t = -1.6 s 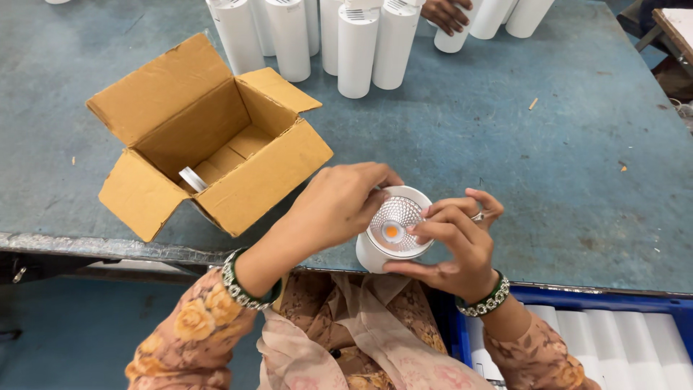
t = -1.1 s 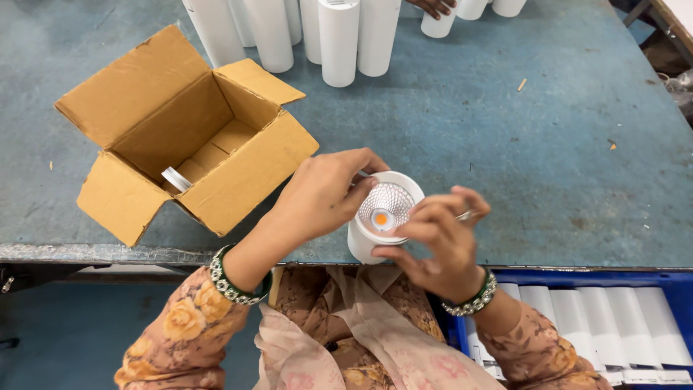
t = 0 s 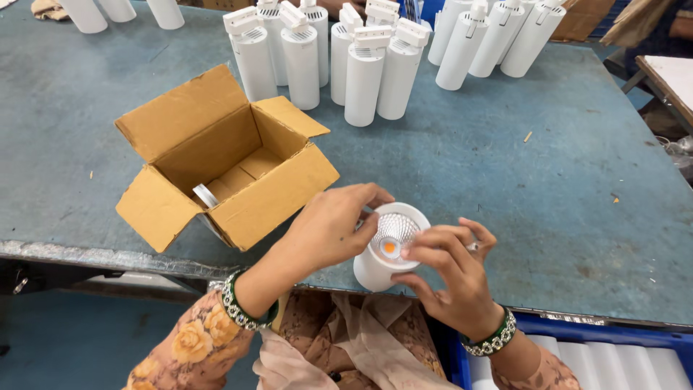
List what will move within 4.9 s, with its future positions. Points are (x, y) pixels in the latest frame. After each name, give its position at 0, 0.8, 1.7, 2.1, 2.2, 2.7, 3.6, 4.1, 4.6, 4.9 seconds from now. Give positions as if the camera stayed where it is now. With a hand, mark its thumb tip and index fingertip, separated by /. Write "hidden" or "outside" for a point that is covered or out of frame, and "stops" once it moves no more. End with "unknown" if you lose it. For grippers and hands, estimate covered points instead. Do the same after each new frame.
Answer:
left hand: (381, 218)/(387, 203) (405, 209)/(396, 201) (406, 209)/(392, 201) (399, 211)/(395, 201) (410, 211)/(392, 201) (411, 208)/(393, 198) (394, 206)/(398, 198) (383, 208)/(393, 197) (388, 207)/(393, 196) (408, 201)/(397, 196)
right hand: (394, 276)/(408, 254) (390, 274)/(407, 252) (383, 276)/(397, 252) (391, 273)/(410, 247) (387, 272)/(400, 253) (388, 272)/(405, 245) (390, 274)/(412, 239) (387, 271)/(407, 237) (389, 271)/(413, 236) (384, 271)/(397, 244)

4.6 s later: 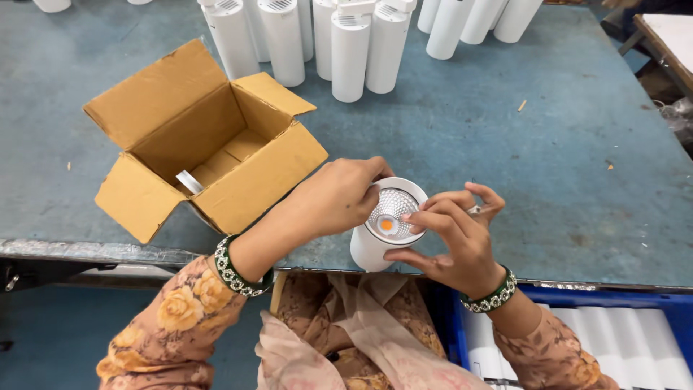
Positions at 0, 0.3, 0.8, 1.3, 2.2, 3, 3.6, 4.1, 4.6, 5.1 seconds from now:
white cylindrical spotlight: (382, 230) (384, 229) (384, 231) (382, 232) (382, 229) (381, 230) (377, 230) (377, 227) (396, 227) (370, 232)
white lens retaining ring: (396, 210) (400, 207) (400, 209) (396, 211) (397, 207) (397, 206) (393, 206) (394, 204) (403, 207) (319, 213)
left hand: (382, 188)/(386, 176) (403, 181)/(391, 176) (400, 181)/(390, 178) (402, 187)/(385, 178) (399, 183)/(382, 178) (392, 192)/(375, 178) (391, 187)/(370, 175) (388, 186)/(365, 173) (405, 257)/(437, 200) (387, 212)/(363, 176)
right hand: (386, 253)/(409, 217) (381, 253)/(393, 225) (385, 257)/(396, 228) (382, 258)/(394, 234) (383, 253)/(395, 226) (386, 254)/(404, 218) (382, 251)/(394, 226) (389, 247)/(402, 215) (381, 257)/(396, 183) (346, 261)/(389, 198)

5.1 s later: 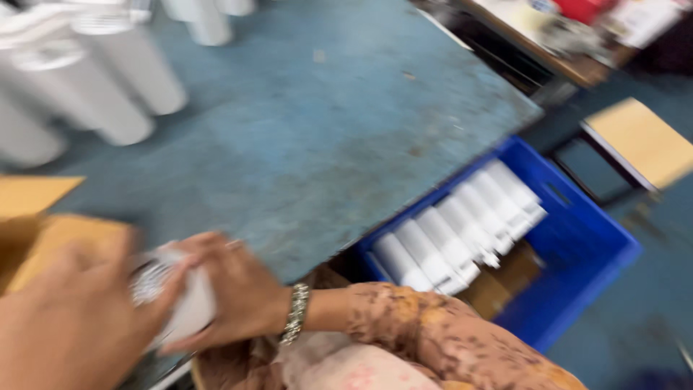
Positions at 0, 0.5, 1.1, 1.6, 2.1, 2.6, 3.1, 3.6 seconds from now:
white cylindrical spotlight: (182, 301) (168, 326) (200, 274) (216, 267) (218, 261) (395, 204) (456, 284) (417, 270)
white lens retaining ring: (158, 284) (126, 336) outside (6, 294) outside stops
left hand: (185, 270)/(131, 248) (211, 289)/(165, 254) outside outside (145, 342)/(128, 295) (217, 272)/(220, 285) (238, 275)/(236, 271) (242, 270)/(239, 268)
right hand: (177, 347)/(181, 252) (189, 380)/(166, 284) (195, 318)/(180, 230) (214, 312)/(203, 232) (227, 321)/(212, 248) (391, 248)/(389, 218) (441, 299)/(466, 275) (405, 289)/(432, 263)

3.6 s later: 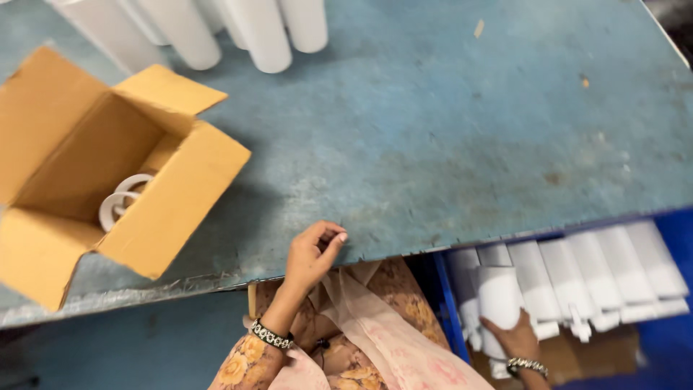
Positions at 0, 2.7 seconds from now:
left hand: (343, 236)/(341, 232) (501, 249)/(534, 232)

